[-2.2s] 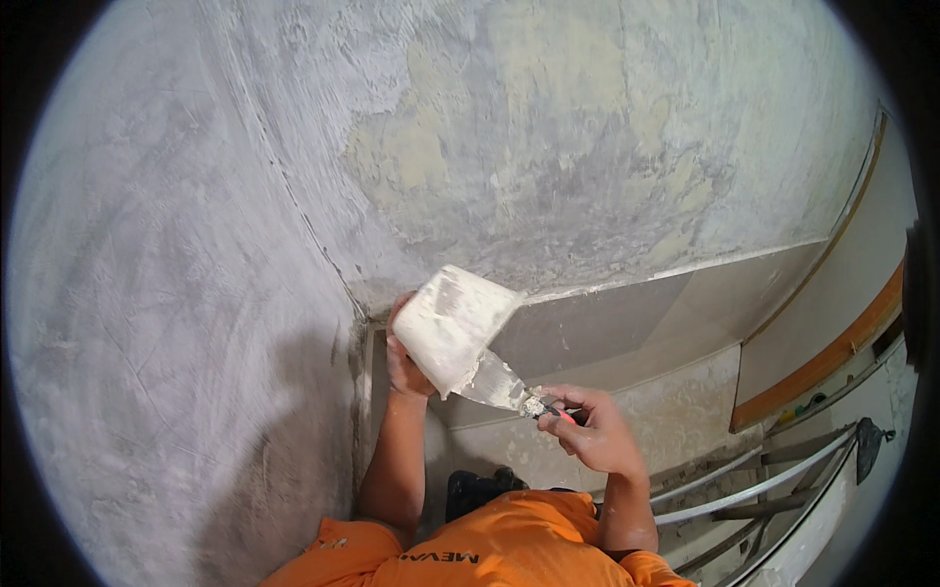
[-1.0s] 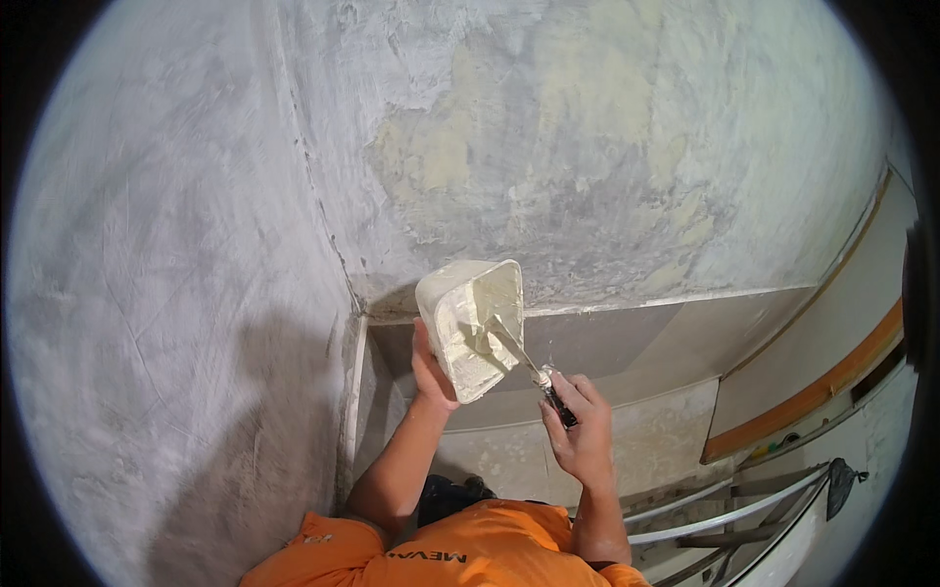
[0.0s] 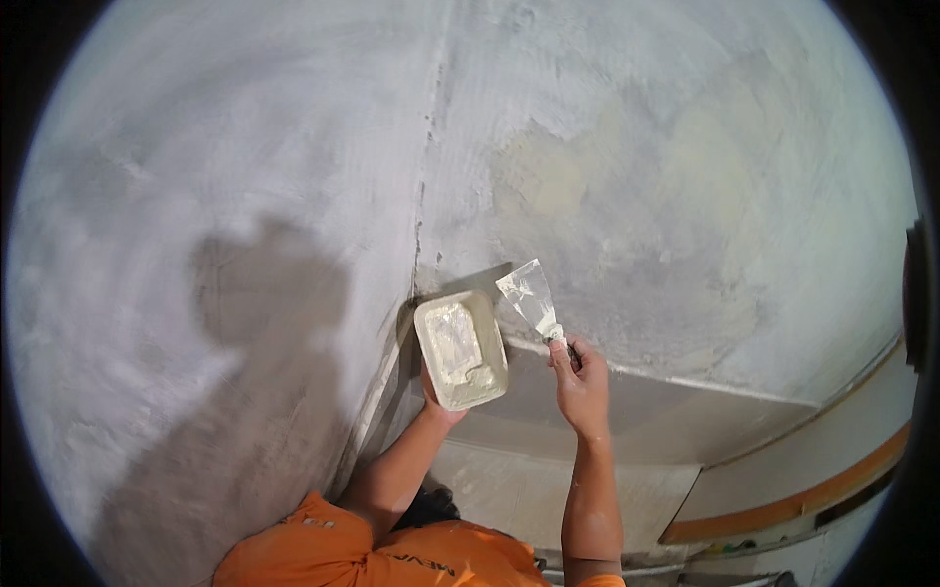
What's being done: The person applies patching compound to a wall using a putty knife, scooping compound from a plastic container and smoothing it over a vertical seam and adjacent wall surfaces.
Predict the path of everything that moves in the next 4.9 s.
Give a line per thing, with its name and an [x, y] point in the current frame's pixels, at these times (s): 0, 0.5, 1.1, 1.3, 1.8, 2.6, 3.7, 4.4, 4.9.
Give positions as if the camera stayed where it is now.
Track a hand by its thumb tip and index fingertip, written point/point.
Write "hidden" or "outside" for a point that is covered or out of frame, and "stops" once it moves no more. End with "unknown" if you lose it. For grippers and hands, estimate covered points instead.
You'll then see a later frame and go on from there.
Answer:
white plastic compound tub: [461, 349] [450, 361] [446, 361] [440, 357] [444, 357] [444, 361] [448, 361] [450, 362] [452, 350]
metal putty knife: [543, 314] [465, 250] [511, 306] [466, 286] [455, 270] [521, 290] [471, 279] [474, 266] [537, 356]
left hand: [429, 342]/[455, 323] [421, 349]/[446, 333] [413, 351]/[442, 335] [405, 350]/[432, 331] [405, 350]/[434, 331] [412, 354]/[435, 340] [416, 354]/[440, 341] [418, 356]/[444, 345] [410, 350]/[442, 338]
right hand: [552, 347]/[553, 344] [486, 268]/[501, 266] [515, 335]/[526, 336] [481, 314]/[485, 309] [471, 294]/[471, 298] [530, 313]/[534, 309] [487, 298]/[497, 296] [488, 291]/[498, 295] [555, 363]/[544, 391]

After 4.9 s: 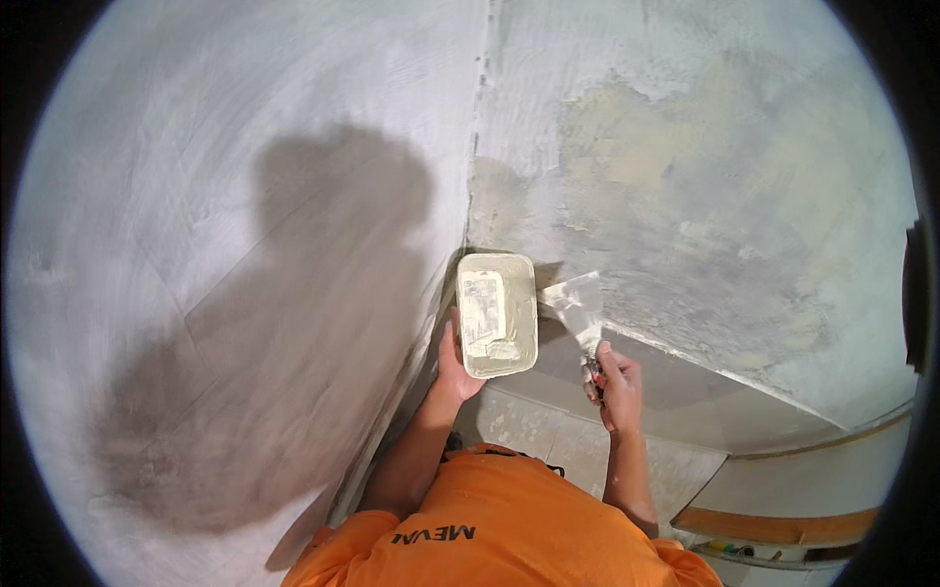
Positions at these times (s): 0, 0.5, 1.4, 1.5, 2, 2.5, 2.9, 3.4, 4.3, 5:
white plastic compound tub: [496, 314] [541, 319] [544, 298] [533, 291] [537, 303] [517, 285] [502, 286] [488, 322] [490, 336] [479, 335]
metal putty knife: [586, 333] [590, 375] [614, 328] [598, 336] [564, 373] [569, 377] [634, 288] [585, 276] [540, 253] [548, 268]
left hand: [451, 312]/[486, 300] [485, 298]/[526, 292] [524, 299]/[519, 276] [516, 293]/[510, 274] [509, 293]/[511, 272] [484, 275]/[494, 271] [451, 278]/[487, 267] [442, 306]/[475, 304] [452, 317]/[483, 314] [441, 320]/[471, 315]
right hand: [605, 344]/[589, 372] [610, 376]/[602, 401] [616, 376]/[627, 344] [603, 384]/[610, 349] [580, 399]/[580, 379] [610, 378]/[590, 381] [650, 323]/[624, 309] [596, 291]/[604, 312] [558, 279]/[570, 286] [560, 294]/[571, 301]

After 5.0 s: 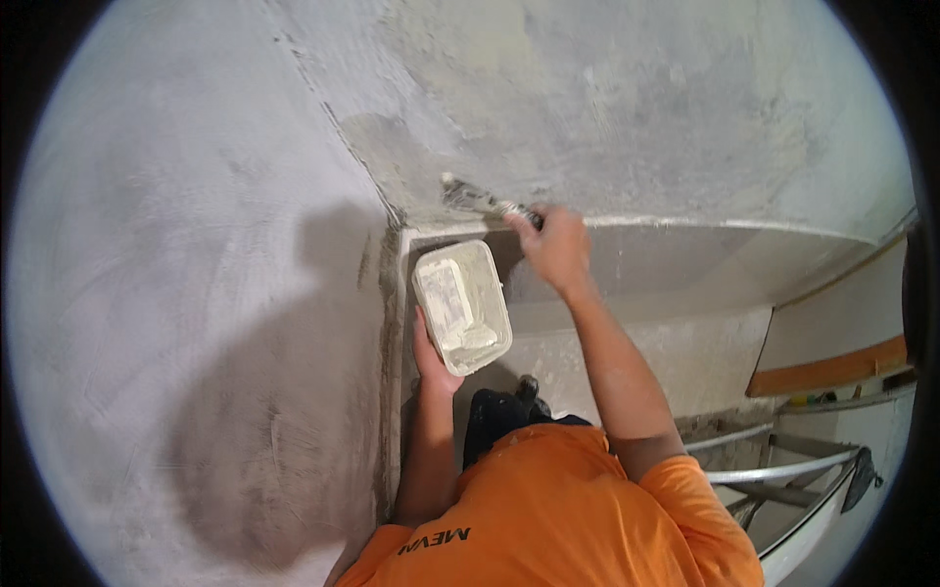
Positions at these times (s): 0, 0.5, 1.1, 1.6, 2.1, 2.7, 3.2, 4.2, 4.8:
white plastic compound tub: [461, 307] [465, 314] [470, 311] [467, 307] [454, 307] [454, 308] [458, 308] [469, 288] [453, 275]
metal putty knife: [493, 204] [497, 240] [582, 250] [638, 261] [558, 221] [562, 235] [615, 246] [579, 293] [556, 334]
left hand: [415, 311]/[445, 290] [420, 315]/[448, 297] [421, 312]/[454, 295] [417, 310]/[449, 290] [412, 308]/[441, 290] [412, 310]/[440, 293] [417, 310]/[447, 293] [421, 279]/[458, 265] [395, 288]/[439, 259]
right hand: [518, 223]/[536, 225] [522, 259]/[535, 265] [593, 266]/[605, 278] [632, 268]/[642, 293] [579, 237]/[591, 250] [582, 250]/[591, 254] [632, 256]/[624, 278] [586, 303]/[578, 330] [568, 349]/[545, 371]

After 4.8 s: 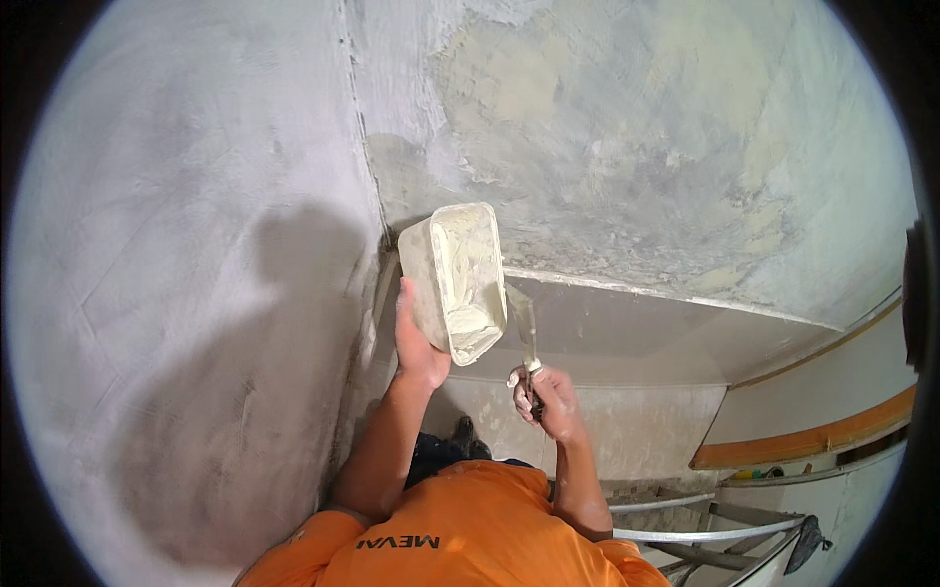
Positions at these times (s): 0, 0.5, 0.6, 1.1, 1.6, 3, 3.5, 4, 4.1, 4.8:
white plastic compound tub: [454, 282] [413, 266] [417, 269] [428, 280] [422, 272] stops
metal putty knife: [529, 354] [508, 366] [532, 357] [526, 335] [491, 370] outside [495, 29] [521, 88] [504, 134] [567, 148]
left hand: [402, 279]/[444, 265] [356, 287]/[391, 250] [355, 287]/[393, 252] [371, 287]/[412, 258] [377, 293]/[385, 261] [387, 283]/[406, 260] [379, 285]/[403, 258] [382, 288]/[403, 267] [381, 286]/[402, 266] [373, 280]/[403, 258]
right hand: [537, 368]/[512, 385] [517, 391]/[527, 388] [530, 388]/[542, 389] [538, 365]/[545, 348] [511, 397]/[505, 414] [582, 65]/[594, 17] [558, 83]/[541, 24] [517, 165]/[519, 101] [499, 204]/[506, 151] [555, 166]/[552, 202]

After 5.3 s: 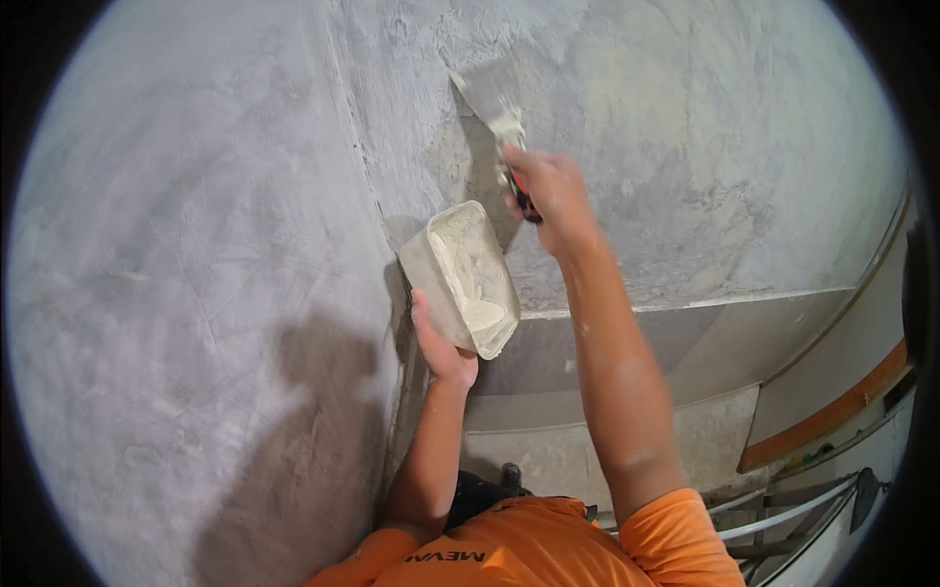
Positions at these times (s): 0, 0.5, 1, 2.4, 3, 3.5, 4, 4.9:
white plastic compound tub: [461, 279] [459, 279] [455, 270] [486, 304] [492, 305] [504, 309] [508, 316] [480, 307]
metal putty knife: [505, 132] [560, 158] [556, 260] [549, 350] [555, 351] [553, 348] [550, 351] [556, 329]
left hand: [412, 292]/[443, 269] [411, 293]/[441, 269] [404, 281]/[440, 259] [437, 311]/[467, 292] [442, 314]/[465, 295] [463, 322]/[477, 303] [466, 329]/[478, 307] [442, 315]/[450, 297]
right hand: [510, 150]/[512, 178] [568, 171]/[563, 214] [561, 271]/[554, 300] [558, 353]/[546, 387] [567, 351]/[549, 383] [565, 339]/[548, 365] [559, 337]/[544, 362] [566, 360]/[577, 335]

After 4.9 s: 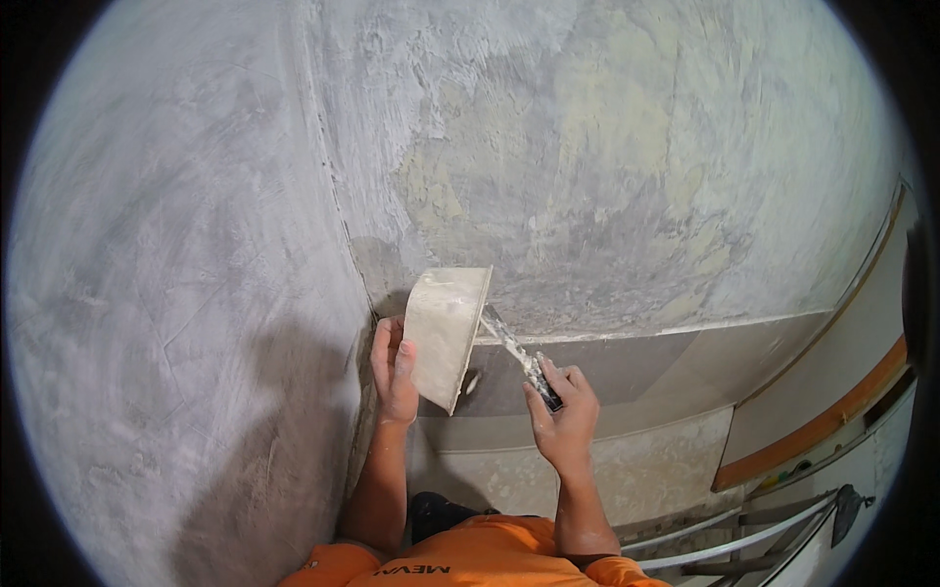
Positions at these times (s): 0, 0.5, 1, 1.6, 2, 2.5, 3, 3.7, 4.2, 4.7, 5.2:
white plastic compound tub: [445, 333] [420, 327] [424, 325] [430, 327] [431, 327] [456, 337] [427, 325] [449, 337] [429, 337] [430, 347] [442, 352]
metal putty knife: [523, 357] [546, 356] [524, 360] [519, 364] [518, 362] [519, 365] [531, 364] [585, 347] [537, 374] [500, 415] [479, 406]
left hand: [405, 341]/[415, 322] [366, 333]/[400, 311] [370, 334]/[406, 311] [383, 338]/[408, 320] [387, 338]/[407, 323] [408, 347]/[430, 329] [383, 334]/[402, 321] [406, 339]/[419, 320] [369, 342]/[407, 318] [376, 359]/[397, 322] [377, 353]/[415, 330]
right hand: [533, 389]/[545, 363] [551, 389]/[559, 372] [531, 394]/[538, 378] [525, 395]/[533, 379] [526, 395]/[533, 380] [522, 392]/[530, 375] [541, 392]/[551, 372] [579, 381]/[586, 364] [553, 404]/[549, 393] [537, 426]/[528, 409] [504, 413]/[496, 404]

